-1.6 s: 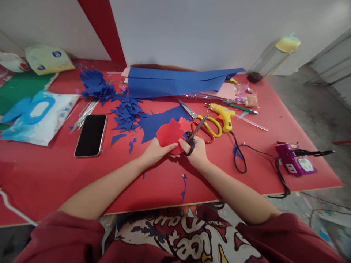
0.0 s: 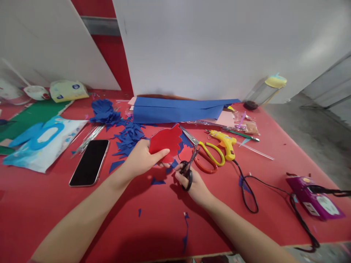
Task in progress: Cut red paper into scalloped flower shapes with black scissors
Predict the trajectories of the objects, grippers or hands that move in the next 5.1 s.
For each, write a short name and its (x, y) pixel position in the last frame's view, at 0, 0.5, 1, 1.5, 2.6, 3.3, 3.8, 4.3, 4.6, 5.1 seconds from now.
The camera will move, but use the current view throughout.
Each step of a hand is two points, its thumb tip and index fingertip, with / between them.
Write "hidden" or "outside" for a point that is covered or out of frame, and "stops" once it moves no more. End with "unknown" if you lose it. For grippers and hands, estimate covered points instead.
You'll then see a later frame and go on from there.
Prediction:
large red scalloped paper with blue backing: (166, 144) (161, 139) (156, 136) (155, 136) (154, 136) (153, 137) (156, 141) (160, 146) (162, 146) (163, 147)
black-handled scissors: (189, 165) (182, 168) (178, 171) (178, 171) (176, 175) (177, 175) (177, 177) (177, 178) (179, 176) (181, 174)
left hand: (169, 150)/(166, 157) (165, 146)/(162, 153) (161, 144)/(160, 152) (160, 143)/(158, 150) (159, 144)/(157, 151) (158, 145)/(156, 150) (160, 150)/(158, 152) (166, 156)/(164, 159) (168, 156)/(166, 161) (171, 156)/(171, 166)
right hand: (173, 173)/(176, 172) (177, 176)/(169, 173) (173, 178)/(166, 182) (170, 180)/(168, 182) (176, 199)/(168, 183) (181, 189)/(170, 185) (179, 188)/(170, 187) (177, 188)/(171, 189) (179, 185)/(172, 187) (182, 183)/(174, 186)

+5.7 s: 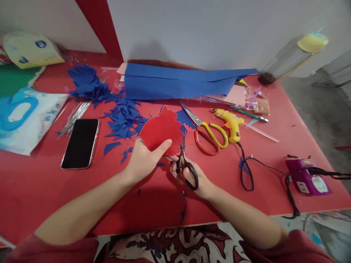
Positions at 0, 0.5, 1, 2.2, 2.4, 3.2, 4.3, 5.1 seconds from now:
large red scalloped paper with blue backing: (162, 131) (162, 131) (163, 131) (160, 128) (173, 142) (169, 160) hidden (155, 150)
black-handled scissors: (183, 159) (183, 158) (183, 158) (186, 153) (203, 147) (196, 152) (186, 153) (181, 166)
left hand: (171, 140)/(172, 153) (170, 140)/(171, 149) (169, 142)/(169, 152) (168, 139)/(166, 147) (179, 151)/(178, 154) (170, 156)/(161, 163) unknown
right hand: (184, 169)/(175, 172) (185, 170)/(175, 172) (185, 172)/(176, 175) (185, 165)/(176, 166) (185, 153)/(187, 160) (180, 163)/(184, 165) (175, 169)/(173, 162) (181, 178)/(168, 177)

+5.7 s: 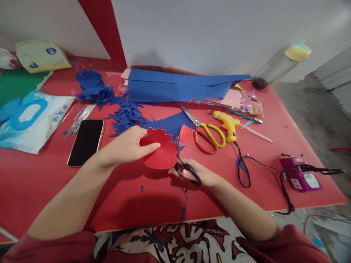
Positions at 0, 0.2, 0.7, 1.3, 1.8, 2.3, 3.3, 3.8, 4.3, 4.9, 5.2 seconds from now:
large red scalloped paper with blue backing: (160, 149) (160, 150) (159, 155) (159, 154) (165, 151) (172, 151) (170, 153) (170, 145) (176, 152) (173, 155) (165, 146)
black-handled scissors: (182, 163) (183, 165) (182, 168) (181, 165) (187, 163) (193, 162) (191, 163) (197, 153) (203, 146) (199, 147) (187, 151)
left hand: (160, 145)/(158, 150) (162, 144)/(162, 149) (159, 148)/(138, 148) (160, 148)/(142, 151) (167, 146)/(163, 151) (175, 146)/(171, 148) (170, 147)/(162, 155) (170, 140)/(168, 147) (176, 148)/(172, 157) (176, 145)/(174, 149) (165, 136)/(164, 139)
right hand: (183, 173)/(171, 175) (188, 175)/(172, 179) (188, 177)/(176, 183) (186, 176)/(182, 183) (195, 169)/(180, 183) (199, 166)/(176, 177) (195, 170)/(179, 177) (187, 159)/(181, 167) (185, 150)/(190, 150) (182, 152)/(188, 155) (181, 160)/(181, 165)

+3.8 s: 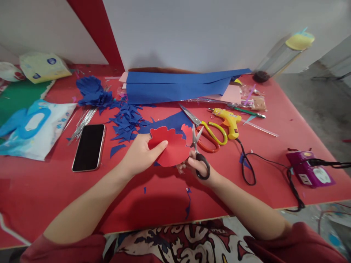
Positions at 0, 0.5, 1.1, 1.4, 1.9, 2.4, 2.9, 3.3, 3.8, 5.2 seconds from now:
large red scalloped paper with blue backing: (169, 146) (176, 153) (173, 155) (164, 147) (163, 153) (162, 156) (164, 159) stops
black-handled scissors: (197, 153) (203, 145) (199, 146) (187, 151) (185, 162) (185, 163) (185, 167) stops
left hand: (168, 141)/(168, 147) (176, 149)/(172, 158) (176, 145)/(174, 149) (164, 137)/(163, 140) (162, 142)/(162, 144) (163, 144)/(161, 147) (164, 148)/(163, 150) (165, 149)/(163, 154) (162, 148)/(159, 148) (164, 148)/(160, 150)
right hand: (187, 159)/(182, 167) (185, 150)/(190, 150) (182, 152)/(189, 155) (181, 160)/(182, 165) (183, 171)/(180, 176) (181, 172)/(180, 176) (180, 176)/(177, 180) (183, 178)/(176, 184) (186, 179)/(181, 188) (184, 175)/(184, 186)

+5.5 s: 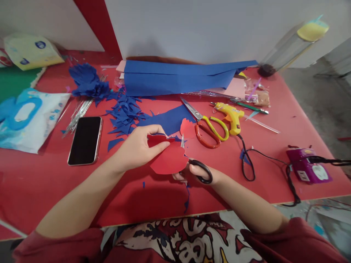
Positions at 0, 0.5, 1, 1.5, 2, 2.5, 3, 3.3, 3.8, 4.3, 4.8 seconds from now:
large red scalloped paper with blue backing: (168, 156) (172, 155) (175, 154) (177, 153) (176, 152) (175, 152) (172, 151) (168, 149) (158, 150) (157, 163) (164, 172)
black-handled scissors: (190, 161) (194, 159) (198, 158) (198, 157) (197, 157) (195, 156) (191, 154) (187, 154) (179, 155) (182, 153) (186, 157)
left hand: (169, 142)/(164, 144) (170, 140)/(166, 142) (172, 140)/(167, 144) (174, 142)/(168, 145) (173, 141)/(167, 144) (172, 139)/(166, 143) (169, 138)/(165, 141) (167, 138)/(163, 139) (161, 138)/(156, 139) (163, 151)/(166, 141) (170, 162)/(175, 154)
right hand: (190, 167)/(182, 181) (190, 160)/(183, 175) (194, 154)/(180, 172) (196, 151)/(181, 172) (192, 154)/(182, 171) (191, 153)/(184, 171) (188, 154)/(184, 170) (186, 156)/(186, 170) (179, 163)/(186, 177) (179, 163)/(177, 175) (169, 172)/(183, 171)

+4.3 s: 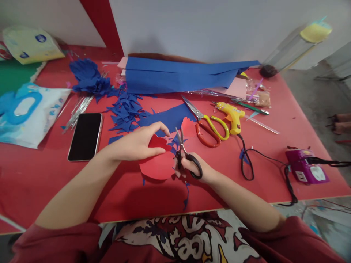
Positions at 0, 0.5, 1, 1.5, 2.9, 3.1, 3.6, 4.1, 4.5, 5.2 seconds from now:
large red scalloped paper with blue backing: (157, 160) (164, 169) (175, 146) (169, 139) (165, 132) (165, 131) (165, 130) (163, 131) (163, 134) (161, 134)
black-handled scissors: (183, 151) (186, 155) (203, 145) (199, 142) (185, 152) (185, 151) (185, 149) (184, 150) (184, 152) (182, 153)
left hand: (164, 148)/(167, 138) (170, 160)/(176, 152) (183, 152)/(180, 153) (171, 145)/(163, 157) (168, 140)/(164, 154) (168, 139)/(165, 151) (169, 138)/(164, 152) (166, 139)/(160, 153) (167, 141)/(157, 155) (163, 143)/(156, 154)
right hand: (179, 161)/(177, 172) (170, 169)/(183, 169) (182, 149)/(194, 159) (181, 147)/(186, 158) (190, 160)/(177, 169) (191, 158)/(178, 170) (192, 157)/(181, 170) (190, 160)/(182, 172) (190, 161)/(180, 174) (188, 163)/(184, 176)

